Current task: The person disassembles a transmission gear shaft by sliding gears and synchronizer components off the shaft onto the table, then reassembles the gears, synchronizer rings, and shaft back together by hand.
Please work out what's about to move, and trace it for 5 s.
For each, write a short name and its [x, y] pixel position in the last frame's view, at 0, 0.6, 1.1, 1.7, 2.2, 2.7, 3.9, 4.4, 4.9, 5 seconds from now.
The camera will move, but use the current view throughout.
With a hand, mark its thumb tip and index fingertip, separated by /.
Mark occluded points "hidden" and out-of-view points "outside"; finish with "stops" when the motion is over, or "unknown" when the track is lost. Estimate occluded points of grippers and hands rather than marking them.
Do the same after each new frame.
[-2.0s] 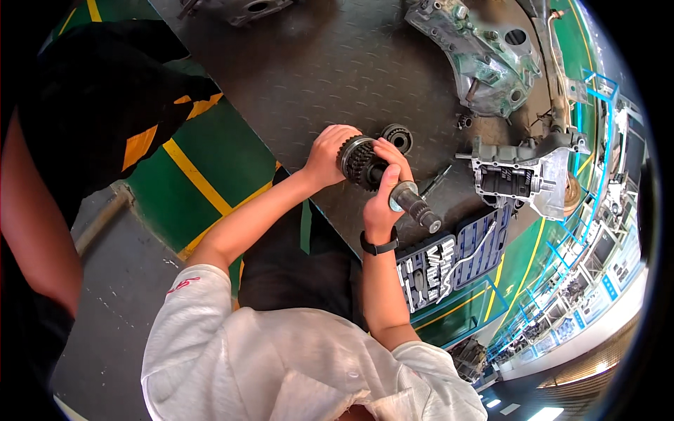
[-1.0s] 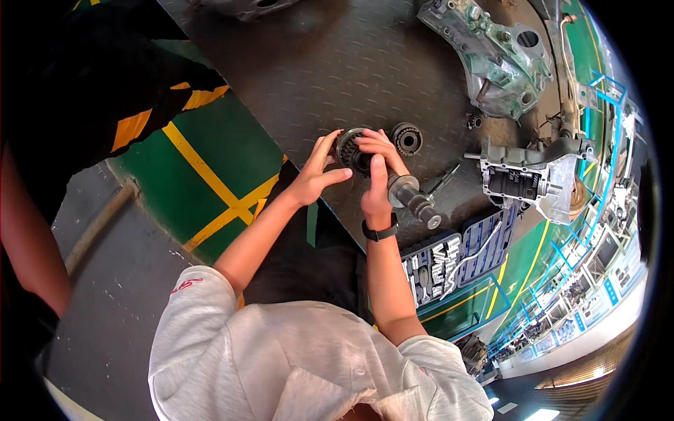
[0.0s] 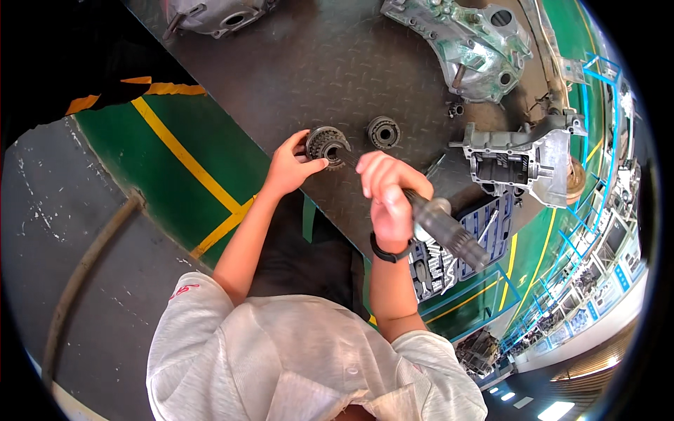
long splined steel shaft: [413, 205] [448, 189] [406, 152] [285, 70] [302, 78] [314, 83] [317, 100] stops
round synchronizer hub: [384, 133] [384, 133] [384, 133] [384, 133] [384, 133] [384, 133] [376, 121] [378, 134] [357, 163] [357, 162]
left hand: [325, 161]/[309, 132] [313, 160]/[305, 136] [351, 209]/[332, 212] [265, 109]/[250, 118] [276, 120]/[260, 118] [277, 123]/[264, 113] [366, 133]/[375, 103] [361, 146]/[364, 116] [349, 168]/[352, 142] [348, 165]/[352, 139]
right hand: [381, 190]/[387, 200] [440, 170]/[436, 196] [429, 129]/[391, 145] [428, 222]/[410, 223] [459, 259]/[436, 256] [463, 311]/[447, 309] [450, 280]/[440, 281] [450, 276]/[442, 277] stops

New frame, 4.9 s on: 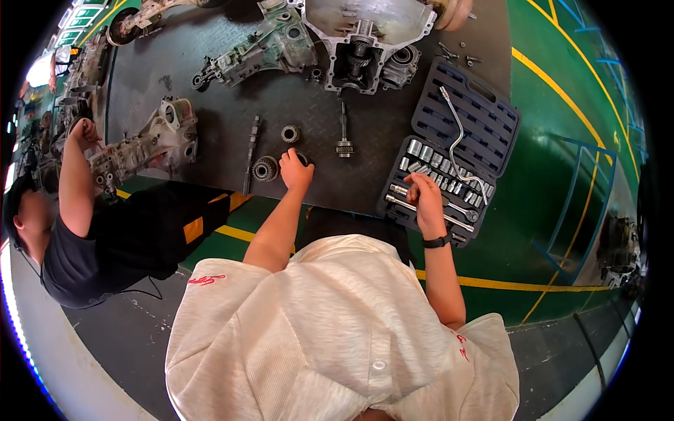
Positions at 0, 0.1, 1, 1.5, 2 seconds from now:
small helical gear: [291, 134] [291, 134] [284, 136] [358, 183] [367, 225]
left hand: [310, 167]/[294, 153] [309, 166]/[293, 151] [296, 137]/[284, 127] [356, 200]/[360, 170] [352, 248]/[359, 206]
right hand: [415, 174]/[407, 181] [412, 173]/[405, 181] [416, 174]/[407, 181] [358, 188]/[354, 167] [365, 246]/[372, 195]

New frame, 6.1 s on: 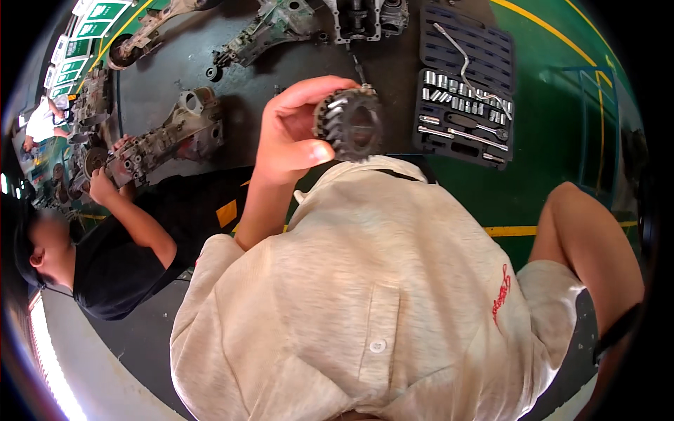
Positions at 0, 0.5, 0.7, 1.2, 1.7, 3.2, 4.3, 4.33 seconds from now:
small helical gear: [349, 124] [285, 138] [282, 142] [312, 133] [332, 159] [355, 161] [368, 138] [372, 135]
short input shaft with gear and bearing: [360, 72] [360, 72] [360, 72] [360, 72] [365, 86] [362, 198] [392, 135] [392, 132]
left hand: [322, 154]/[345, 85] [268, 158]/[284, 112] [264, 160]/[280, 114] [317, 144]/[307, 118] [334, 163]/[322, 145] [331, 177]/[352, 114] [364, 155]/[368, 110] [361, 156]/[369, 113]

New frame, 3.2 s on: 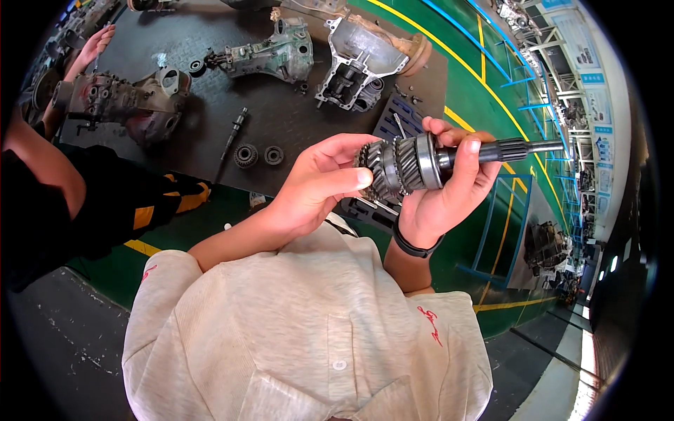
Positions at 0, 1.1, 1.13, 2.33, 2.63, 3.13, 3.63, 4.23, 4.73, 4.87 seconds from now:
small helical gear: [376, 172] [364, 168] [365, 168] [350, 162] [335, 157] [352, 184] [343, 188] [338, 183] [357, 167] [366, 166]
short input shaft with gear and bearing: [458, 158] [381, 172] [380, 171] [369, 178] [380, 169] [403, 140] [382, 147] [379, 157] [432, 176] [445, 182]
left hand: [364, 174]/[378, 142] [353, 181]/[375, 148] [348, 182]/[372, 150] [372, 173]/[358, 134] [358, 167]/[343, 139] [348, 154]/[366, 178] [342, 158]/[364, 182] [336, 147]/[359, 174] [351, 110]/[372, 147] [358, 108]/[375, 149]
right hand: [472, 140]/[469, 139] [367, 174]/[372, 158] [361, 175]/[368, 158] [361, 166]/[345, 150] [388, 151]/[378, 155] [425, 132]/[415, 130] [394, 139]/[393, 134] [369, 170]/[385, 158] [370, 186]/[419, 147] [383, 187]/[432, 154]

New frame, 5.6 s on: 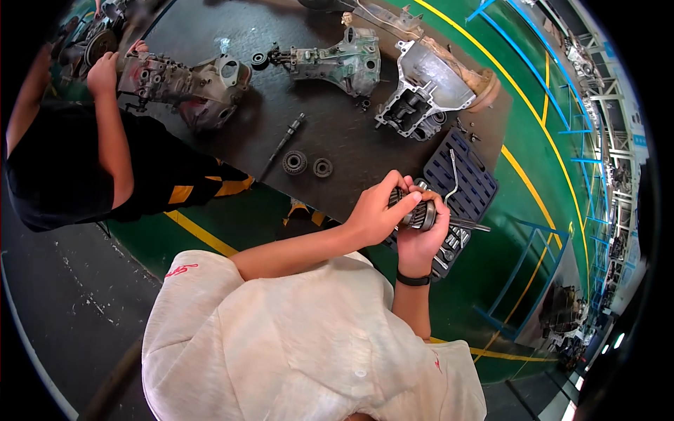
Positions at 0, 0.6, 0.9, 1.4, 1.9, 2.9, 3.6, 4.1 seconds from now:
long splined steel shaft: [281, 144] [281, 144] [281, 144] [281, 144] [284, 140] [322, 220] [347, 226] [390, 231]
small helical gear: [400, 204] [407, 211] [400, 211] [382, 218] [386, 209] [399, 215] [403, 221] [459, 240]
short input shaft with gear and bearing: [440, 218] [435, 211] [413, 210] [394, 213] [400, 200] [416, 215] [450, 213] [539, 239]
left hand: [415, 198]/[405, 195] [416, 210]/[404, 196] [410, 217]/[399, 197] [372, 204]/[368, 167] [285, 147]/[278, 143] [333, 232]/[325, 219] [369, 237]/[357, 227] [428, 254]/[424, 231]
right hand: [441, 203]/[423, 198] [429, 204]/[410, 191] [418, 200]/[400, 193] [404, 204]/[387, 200] [412, 200]/[399, 194] [425, 204]/[412, 200] [443, 198]/[423, 198] [517, 219]/[498, 207]

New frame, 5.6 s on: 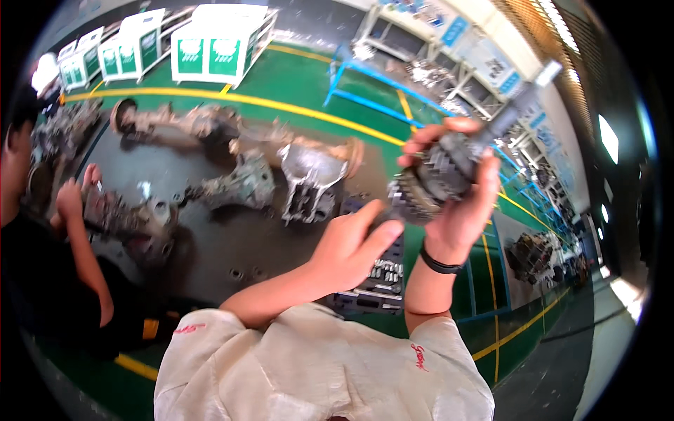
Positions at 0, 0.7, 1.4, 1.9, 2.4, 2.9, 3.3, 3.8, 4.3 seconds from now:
long splined steel shaft: [366, 232] [339, 261] [343, 259] [325, 259] [333, 235] [343, 228] [341, 226] [350, 227] [342, 232]
small helical gear: [415, 197] [363, 232] [370, 236] [374, 231] [356, 237] [370, 228] [372, 221] [375, 225] [370, 231]
short input shaft with gear and bearing: [480, 139] [388, 192] [392, 202] [387, 208] [374, 211] [383, 208] [382, 204] [411, 203] [418, 203]
left hand: [398, 224]/[386, 227] [356, 254]/[345, 256] [359, 252]/[347, 263] [343, 263]/[330, 265] [363, 246]/[343, 232] [375, 240]/[352, 223] [373, 234]/[351, 222] [382, 236]/[360, 225] [370, 246]/[350, 233]
right hand: [498, 158]/[451, 124] [404, 201]/[375, 188] [400, 210]/[380, 201] [397, 208]/[378, 201] [380, 216]/[362, 208] [395, 206]/[378, 200] [394, 201]/[377, 199] [414, 208]/[397, 199] [421, 209]/[402, 197]

